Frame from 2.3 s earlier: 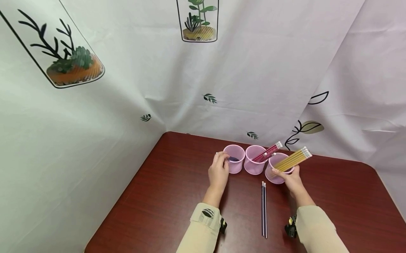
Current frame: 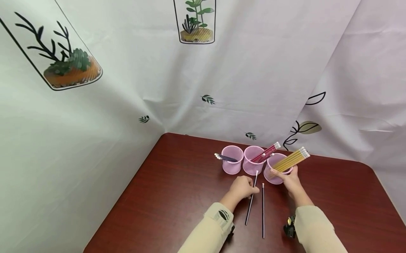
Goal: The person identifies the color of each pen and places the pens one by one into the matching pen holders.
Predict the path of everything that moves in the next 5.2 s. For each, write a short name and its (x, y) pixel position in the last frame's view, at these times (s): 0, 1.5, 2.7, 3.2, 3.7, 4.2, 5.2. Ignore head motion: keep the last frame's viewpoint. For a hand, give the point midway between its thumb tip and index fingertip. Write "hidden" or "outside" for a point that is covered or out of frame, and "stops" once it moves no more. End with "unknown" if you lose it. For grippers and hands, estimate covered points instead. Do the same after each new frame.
dark blue pencil: (251, 199) (244, 164) (232, 153) (230, 157) hidden hidden hidden
left hand: (253, 193) (245, 156) (223, 149) (226, 155) (227, 159) (225, 159) (252, 182)

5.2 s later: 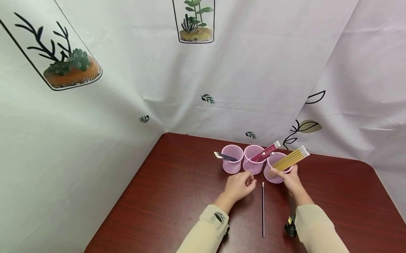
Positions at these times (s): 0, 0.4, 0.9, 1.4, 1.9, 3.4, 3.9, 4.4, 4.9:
dark blue pencil: (263, 209) (263, 209) (260, 208) (259, 207) (256, 199) (243, 165) (237, 152) (235, 146) (234, 154)
left hand: (252, 182) (262, 200) (260, 203) (258, 202) (257, 196) (242, 156) (237, 147) (233, 141) (229, 156)

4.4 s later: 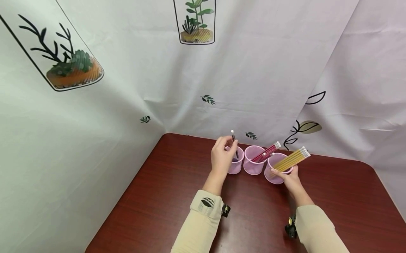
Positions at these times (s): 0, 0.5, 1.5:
dark blue pencil: (235, 146) (234, 154) (226, 153)
left hand: (233, 141) (230, 156) (225, 160)

